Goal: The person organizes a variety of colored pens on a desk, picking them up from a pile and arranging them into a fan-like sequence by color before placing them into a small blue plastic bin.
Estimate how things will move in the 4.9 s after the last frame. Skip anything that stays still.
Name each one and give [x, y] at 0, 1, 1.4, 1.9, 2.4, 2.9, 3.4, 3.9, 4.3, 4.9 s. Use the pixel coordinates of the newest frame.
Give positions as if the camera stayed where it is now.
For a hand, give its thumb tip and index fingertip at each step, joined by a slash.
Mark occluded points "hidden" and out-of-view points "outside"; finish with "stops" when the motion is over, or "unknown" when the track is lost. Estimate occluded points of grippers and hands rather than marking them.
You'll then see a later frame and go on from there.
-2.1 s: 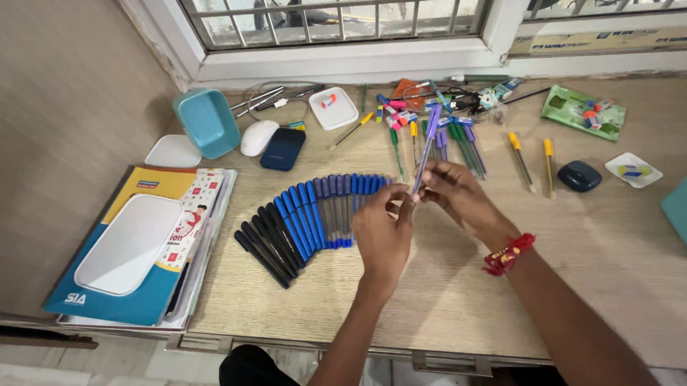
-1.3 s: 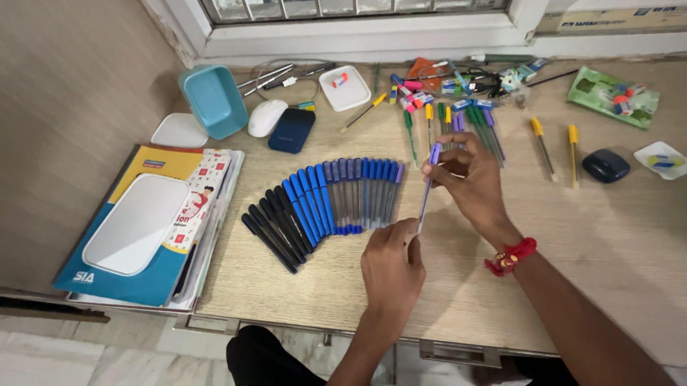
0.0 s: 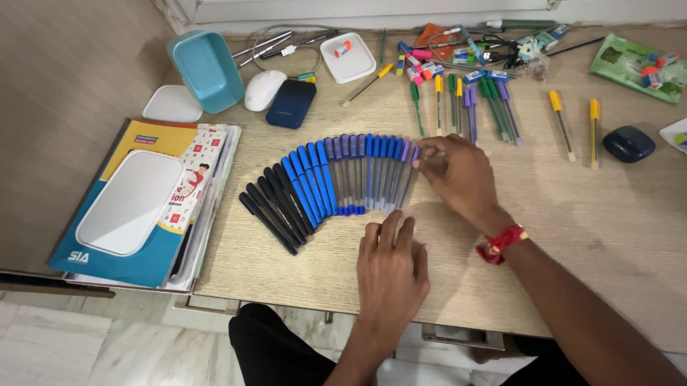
purple-capped pen: [509, 112] [509, 112] [509, 112] [519, 112] [454, 145] [432, 159] [432, 178] [421, 183] [416, 181] [415, 178]
left hand: [418, 249]/[408, 221] [422, 250]/[404, 216] [427, 246]/[408, 212] [445, 239]/[433, 210] [444, 196]/[430, 183] [412, 197]/[410, 192] [415, 230]/[414, 214] [420, 243]/[411, 225] [423, 244]/[408, 220] [422, 243]/[406, 219]
right hand: [416, 164]/[418, 144] [434, 147]/[433, 131] [525, 117]/[527, 117] [523, 126]/[526, 116] [432, 164]/[428, 157] [421, 181]/[415, 170] [438, 161]/[442, 141] [425, 168]/[438, 151] [429, 167]/[439, 151] [424, 168]/[432, 151]

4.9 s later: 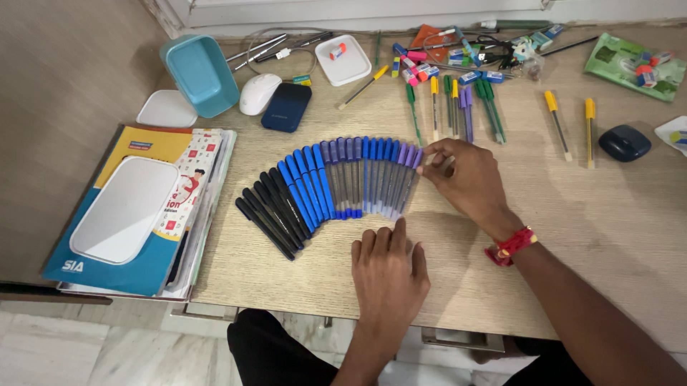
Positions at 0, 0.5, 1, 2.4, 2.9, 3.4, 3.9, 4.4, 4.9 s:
purple pen with purple barrel: [469, 115] [469, 115] [469, 115] [447, 98] [384, 138] [418, 173] [422, 187] [417, 185] [415, 183]
left hand: [418, 247]/[401, 222] [417, 247]/[400, 220] [417, 246]/[403, 224] [416, 223]/[415, 209] [403, 192]/[394, 180] [392, 222]/[392, 208] [408, 237]/[409, 225] [399, 234]/[404, 219] [402, 229]/[401, 216]
right hand: [419, 171]/[427, 154] [417, 170]/[417, 154] [427, 161]/[431, 141] [462, 129]/[459, 107] [403, 179]/[406, 153] [443, 138]/[447, 116] [438, 162]/[436, 152] [431, 169]/[430, 154] [428, 169]/[430, 154]

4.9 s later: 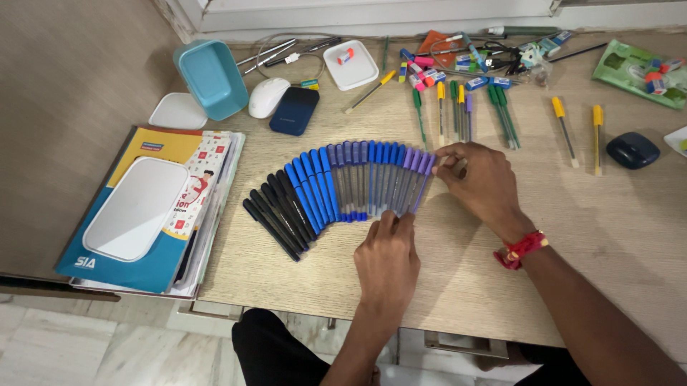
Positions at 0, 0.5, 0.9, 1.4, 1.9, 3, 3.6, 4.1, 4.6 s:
purple-capped pen: [469, 119] [469, 119] [469, 119] [470, 142] [467, 129] [447, 167] [441, 190] [432, 187] [431, 187]
right hand: [436, 172]/[438, 157] [437, 172]/[439, 156] [462, 154]/[467, 134] [466, 152]/[481, 150] [473, 136]/[474, 155] [462, 148]/[458, 127] [449, 173]/[452, 158] [441, 173]/[448, 154] [438, 173]/[448, 155]

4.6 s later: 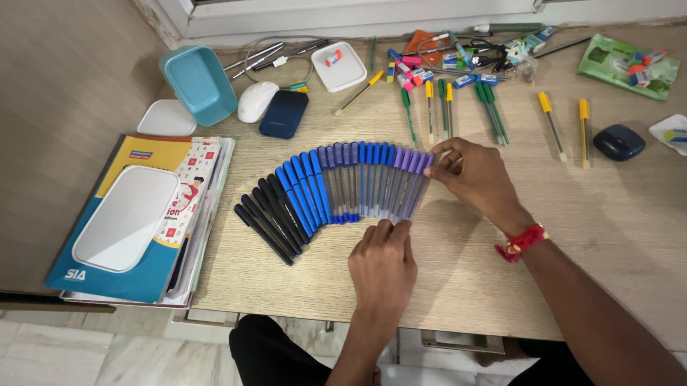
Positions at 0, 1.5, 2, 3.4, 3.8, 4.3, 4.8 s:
yellow-capped pen: [430, 112] [426, 113] [431, 104] [418, 182] [428, 195] [427, 192] [427, 189]
right hand: [427, 173]/[436, 154] [450, 149]/[434, 140] [451, 132]/[450, 122] [429, 164]/[429, 139] [447, 160]/[445, 157] [439, 159]/[441, 152] [443, 162]/[442, 152]

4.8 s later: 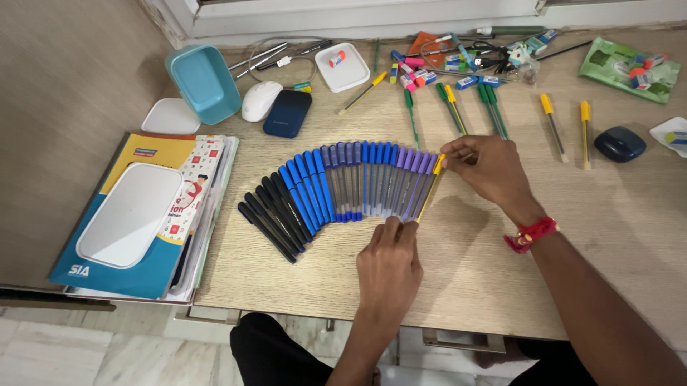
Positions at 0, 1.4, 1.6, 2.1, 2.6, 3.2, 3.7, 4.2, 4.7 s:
yellow-capped pen: [457, 112] [457, 112] [457, 112] [457, 112] [475, 117] [444, 110] [398, 162] [424, 171] [440, 177]
left hand: [410, 239]/[411, 228] [421, 238]/[416, 236] [421, 239]/[416, 237] [423, 238]/[417, 239] [423, 239]/[417, 239] [411, 229]/[409, 219] [405, 223]/[397, 212] [396, 225]/[392, 215] [417, 232]/[415, 219]
right hand: [446, 161]/[445, 152] [445, 158]/[446, 151] [448, 153]/[450, 145] [484, 139]/[477, 119] [483, 141]/[480, 139] [451, 141]/[445, 131] [402, 196]/[399, 192] [423, 167]/[421, 151] [444, 150]/[456, 141]

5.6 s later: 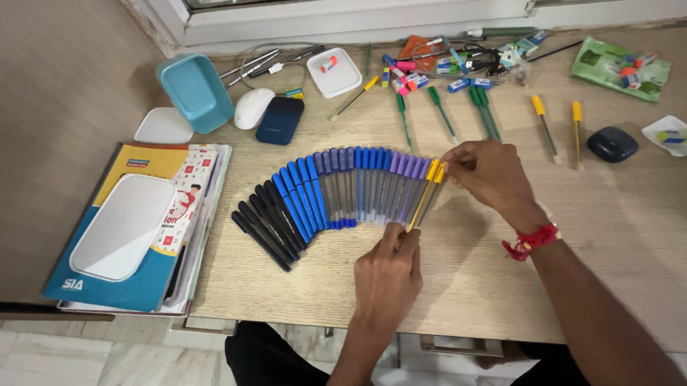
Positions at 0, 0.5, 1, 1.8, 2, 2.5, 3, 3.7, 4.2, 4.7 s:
yellow-capped pen: [545, 129] [545, 129] [545, 129] [545, 129] [545, 129] [545, 129] [550, 87] [400, 191] [456, 155] [451, 187]
left hand: [415, 246]/[414, 235] [417, 244]/[414, 238] [419, 246]/[414, 240] [418, 246]/[412, 239] [419, 246]/[413, 237] [423, 243]/[417, 237] [416, 239]/[415, 233] [390, 227]/[385, 219] [402, 235]/[403, 227] [416, 244]/[414, 238]
right hand: [451, 166]/[447, 161] [446, 169]/[446, 162] [450, 168]/[447, 159] [449, 169]/[446, 160] [451, 163]/[451, 156] [563, 131]/[568, 120] [536, 113]/[530, 106] [405, 189]/[397, 178] [460, 144]/[466, 114] [460, 176]/[468, 158]

